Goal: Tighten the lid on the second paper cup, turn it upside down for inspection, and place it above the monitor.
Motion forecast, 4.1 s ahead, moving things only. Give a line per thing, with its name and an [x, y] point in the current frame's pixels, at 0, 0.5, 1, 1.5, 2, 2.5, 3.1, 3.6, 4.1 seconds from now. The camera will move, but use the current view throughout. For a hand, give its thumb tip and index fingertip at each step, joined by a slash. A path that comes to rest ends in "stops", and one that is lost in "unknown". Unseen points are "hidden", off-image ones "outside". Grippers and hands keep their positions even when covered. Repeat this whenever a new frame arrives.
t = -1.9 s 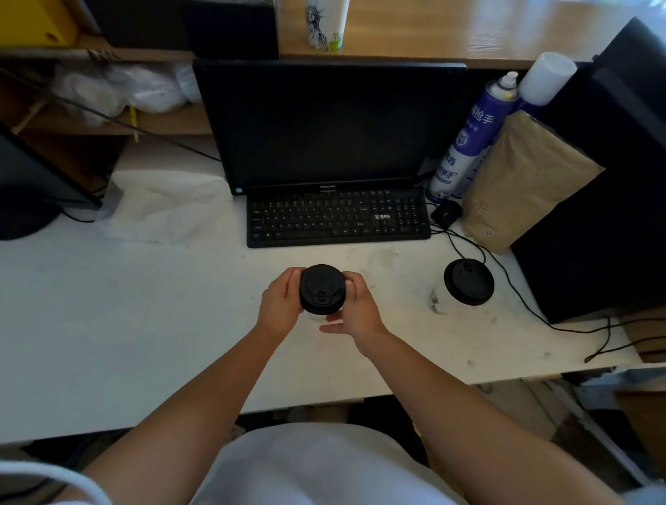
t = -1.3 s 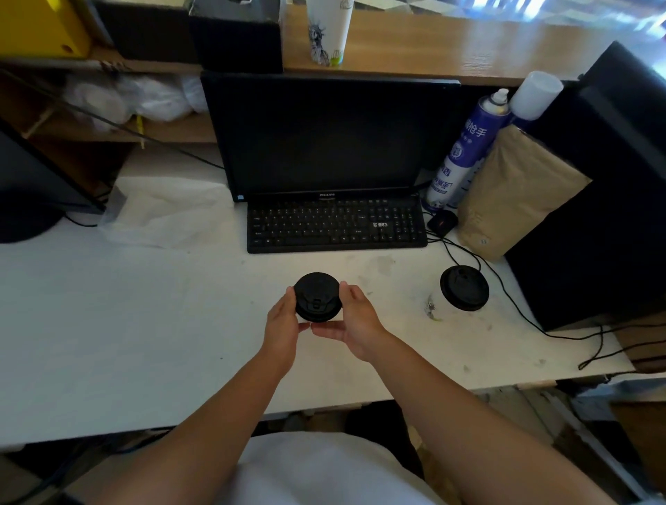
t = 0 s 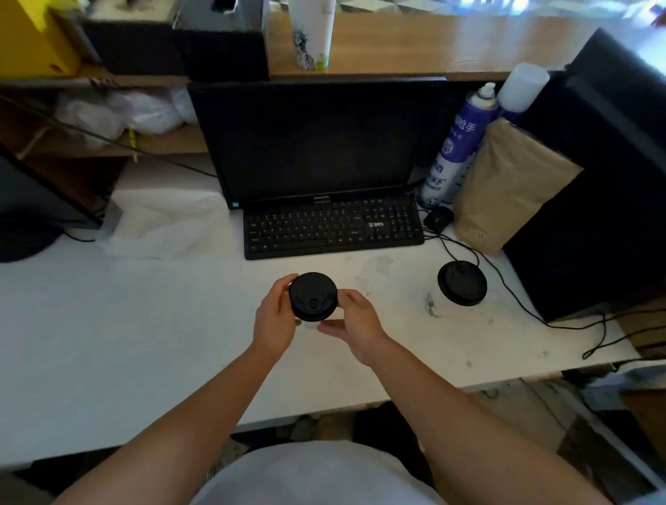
white paper cup with black lid: [313, 300] [314, 306] [310, 303] [310, 301] [312, 309] [314, 308] [314, 308] [312, 316] [330, 302]
left hand: [285, 291]/[298, 277] [281, 289]/[294, 315] [281, 288]/[287, 303] [293, 291]/[303, 274] [284, 290]/[292, 301] [287, 292]/[291, 300] [286, 293]/[295, 296] [281, 299]/[304, 301] [306, 344]/[279, 317]
right hand: [339, 296]/[329, 297] [337, 288]/[325, 299] [338, 291]/[327, 297] [336, 292]/[333, 298] [337, 293]/[321, 298] [340, 290]/[328, 298] [338, 299]/[336, 303] [317, 346]/[322, 312] [334, 336]/[334, 290]

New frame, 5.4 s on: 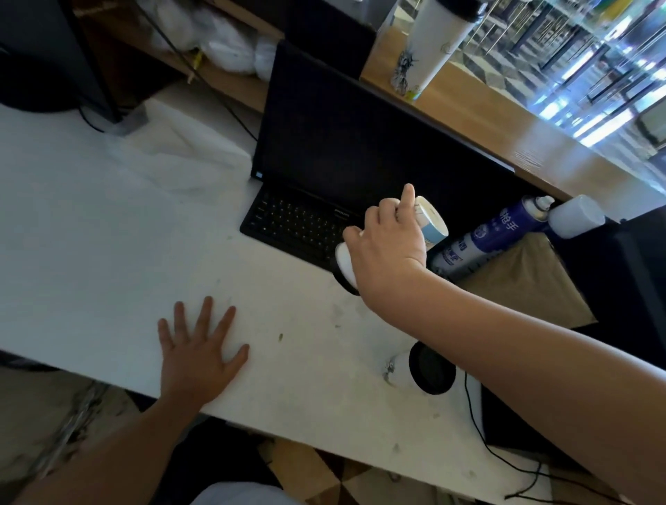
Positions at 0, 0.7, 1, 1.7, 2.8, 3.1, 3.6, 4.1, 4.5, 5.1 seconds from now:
white paper cup with black lid: [390, 246] [378, 280] [348, 300] [392, 269] [437, 190] [436, 193] [472, 150] [514, 80] [502, 85] [500, 78]
left hand: [244, 348]/[228, 312] [243, 345]/[226, 310] [243, 345]/[225, 309] [384, 320]/[386, 258] [435, 220]/[444, 167] [433, 222]/[444, 170] [469, 178]/[476, 134] [517, 106]/[507, 66] [496, 110]/[489, 80] [493, 108]/[485, 85]
right hand: [372, 273]/[362, 227] [380, 301]/[358, 249] [336, 335]/[355, 269] [352, 284]/[405, 253] [424, 215]/[461, 167] [423, 213]/[451, 170] [465, 174]/[494, 128] [513, 97]/[535, 59] [500, 106]/[519, 76] [496, 107]/[502, 90]

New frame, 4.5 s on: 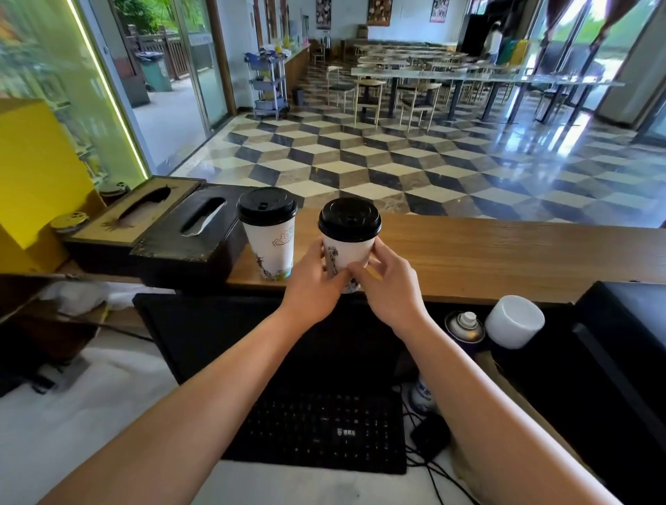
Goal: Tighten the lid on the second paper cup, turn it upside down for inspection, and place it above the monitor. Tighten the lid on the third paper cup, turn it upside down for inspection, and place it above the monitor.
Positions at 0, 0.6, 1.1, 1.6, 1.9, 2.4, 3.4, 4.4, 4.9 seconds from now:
left hand: [354, 267]/[338, 241] [354, 262]/[341, 243] [364, 317]/[337, 272] outside/[378, 464] outside outside outside outside outside
right hand: [352, 265]/[359, 231] [356, 261]/[358, 240] [387, 316]/[394, 286] outside outside outside outside outside outside

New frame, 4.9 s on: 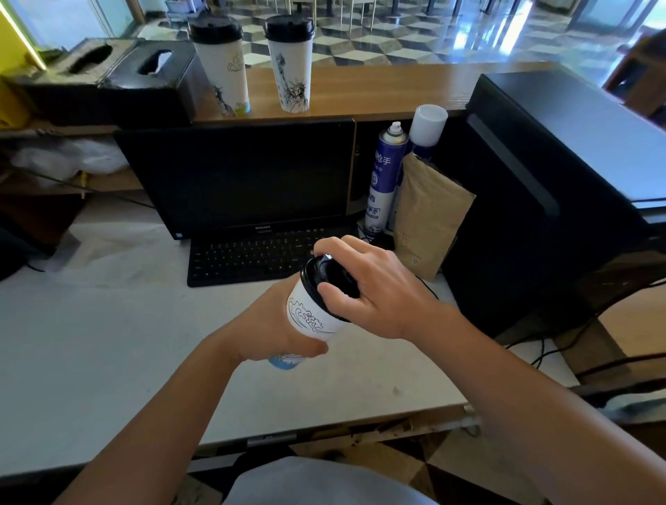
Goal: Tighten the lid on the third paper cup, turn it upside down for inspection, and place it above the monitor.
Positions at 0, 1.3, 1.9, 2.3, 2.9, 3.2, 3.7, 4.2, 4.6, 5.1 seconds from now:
white paper cup with black lid: [314, 310] [314, 334] [310, 325] [309, 305] [308, 327] [316, 320] [328, 311] [318, 294] [314, 299] [310, 333]
left hand: [330, 346]/[338, 292] [332, 373]/[337, 325] [318, 369]/[322, 317] [324, 347]/[306, 285] [310, 375]/[326, 322] [320, 368]/[322, 309] [330, 359]/[323, 299] [331, 335]/[297, 277] [299, 328]/[303, 273] [270, 308]/[293, 303]
right hand: [322, 280]/[313, 252] [325, 281]/[338, 299] [329, 266]/[327, 286] [297, 279]/[302, 260] [319, 278]/[309, 277] [325, 276]/[316, 278] [337, 273]/[329, 276] [349, 252]/[327, 264] [330, 270]/[316, 259] [318, 309]/[311, 303]

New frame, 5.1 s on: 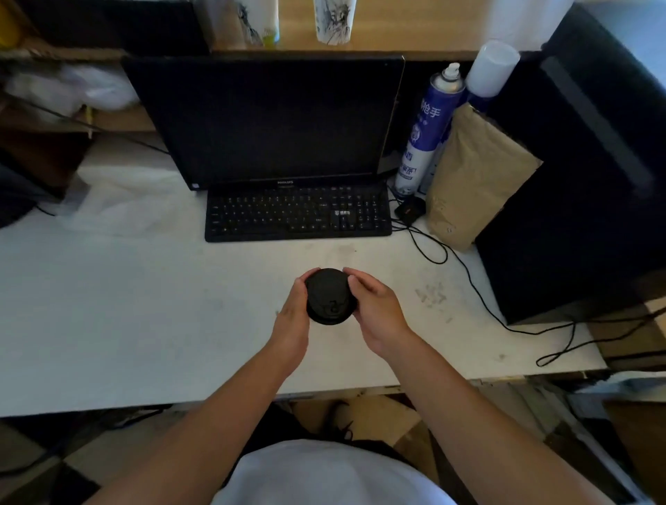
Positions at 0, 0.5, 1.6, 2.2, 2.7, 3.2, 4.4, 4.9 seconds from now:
white paper cup with black lid: [330, 297] [320, 306] [317, 303] [319, 310] [329, 309] [316, 305] [311, 305] [318, 307]
left hand: [298, 275]/[322, 270] [295, 288]/[316, 295] [283, 300]/[296, 289] [290, 294]/[300, 306] [300, 295]/[304, 296] [289, 288]/[300, 284] [280, 292]/[289, 286] [283, 300]/[291, 297]
right hand: [348, 279]/[340, 271] [344, 290]/[328, 290] [343, 299]/[332, 295] [344, 291]/[327, 295] [352, 288]/[339, 299] [340, 287]/[330, 297] [339, 294]/[331, 302] [343, 297]/[330, 292]

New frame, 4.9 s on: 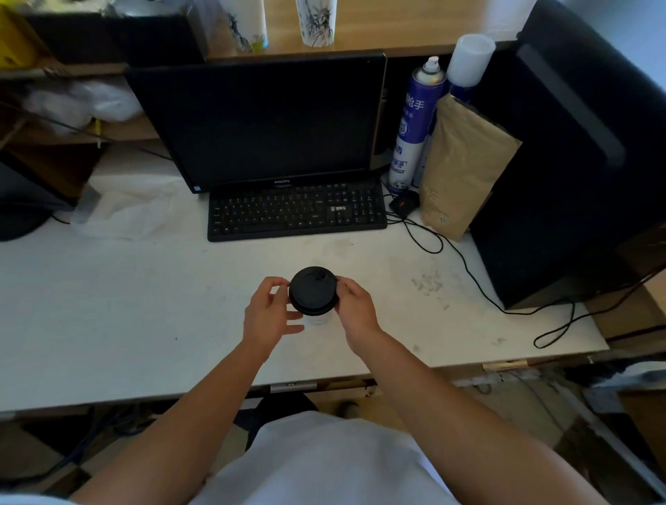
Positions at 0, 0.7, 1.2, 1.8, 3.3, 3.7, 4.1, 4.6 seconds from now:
white paper cup with black lid: [314, 295] [311, 298] [314, 301] [309, 301] [378, 223] [371, 234] [339, 260] [343, 239]
left hand: [281, 288]/[288, 286] [285, 283]/[286, 287] [285, 285]/[293, 298] [280, 289]/[294, 290] [298, 352]/[253, 322] [298, 352]/[254, 322] [300, 355]/[256, 322] [336, 278]/[330, 234]
right hand: [338, 284]/[326, 280] [338, 279]/[336, 287] [337, 285]/[324, 288] [308, 298]/[311, 282] [368, 252]/[356, 229] [365, 261]/[338, 227] [325, 283]/[345, 233] [335, 264]/[343, 210]

